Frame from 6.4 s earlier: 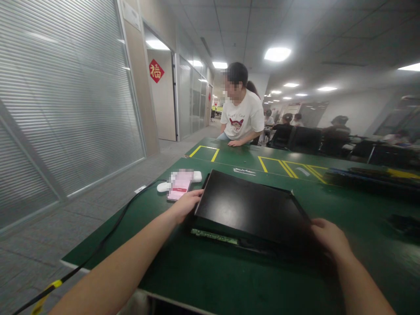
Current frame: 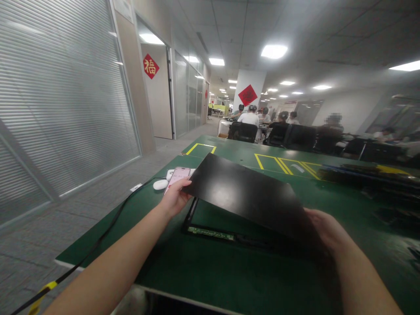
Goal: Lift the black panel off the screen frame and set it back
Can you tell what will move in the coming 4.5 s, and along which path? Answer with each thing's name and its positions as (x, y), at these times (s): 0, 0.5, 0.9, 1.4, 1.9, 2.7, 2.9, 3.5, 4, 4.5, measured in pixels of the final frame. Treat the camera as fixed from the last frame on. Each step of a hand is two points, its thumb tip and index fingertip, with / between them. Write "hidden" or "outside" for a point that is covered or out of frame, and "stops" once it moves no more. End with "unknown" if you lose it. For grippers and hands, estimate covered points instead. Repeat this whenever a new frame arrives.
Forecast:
flat black panel: (249, 194) (245, 195) (246, 197) (248, 203) stops
left hand: (191, 183)/(194, 176) (191, 193)/(195, 176) (196, 197)/(196, 181) (208, 200)/(198, 187) (207, 198)/(197, 186) (209, 201)/(199, 189) (209, 200)/(200, 190) (206, 199)/(204, 189) stops
right hand: (302, 213)/(297, 212) (304, 211)/(300, 205) (306, 211)/(303, 205) (307, 211)/(304, 208) (306, 209)/(305, 209) (306, 212)/(304, 214) (306, 213)/(304, 215) stops

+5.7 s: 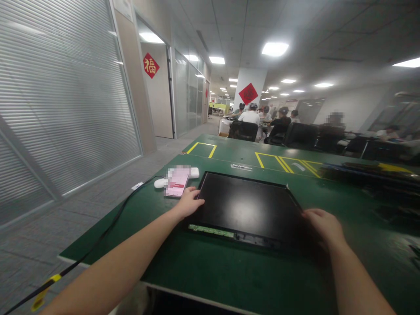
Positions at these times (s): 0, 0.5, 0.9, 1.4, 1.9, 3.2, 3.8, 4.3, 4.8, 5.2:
left hand: (203, 201)/(203, 196) (206, 204)/(204, 190) (203, 225)/(214, 207) (205, 225)/(217, 213) (204, 225)/(215, 211) (197, 197)/(205, 184) (202, 192)/(200, 184) (208, 194)/(207, 187) stops

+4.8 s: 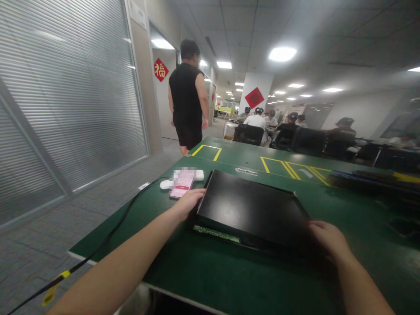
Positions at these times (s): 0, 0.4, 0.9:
left hand: (207, 197)/(213, 192) (210, 196)/(214, 192) (215, 197)/(218, 182)

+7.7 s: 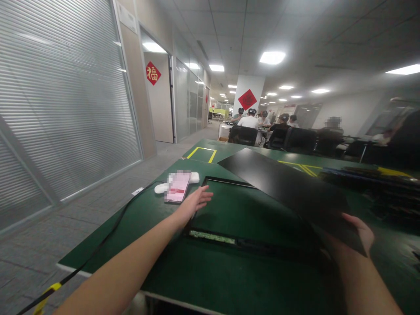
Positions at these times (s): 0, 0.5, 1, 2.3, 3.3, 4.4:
flat black panel: (289, 186) (254, 197) (245, 197) (248, 204) stops
left hand: (204, 187)/(209, 187) (194, 189)/(200, 183) (193, 189)/(196, 182) (206, 199)/(210, 189) (207, 199)/(210, 187) (208, 197)/(211, 188)

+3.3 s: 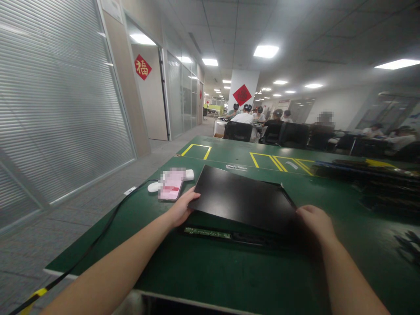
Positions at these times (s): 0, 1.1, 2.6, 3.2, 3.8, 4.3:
flat black panel: (244, 199) (244, 199) (244, 207) stops
left hand: (202, 195)/(205, 184) (203, 193)/(206, 184) (201, 207)/(202, 200) (203, 210)/(203, 199) (198, 226)/(207, 209) (195, 228)/(208, 210)

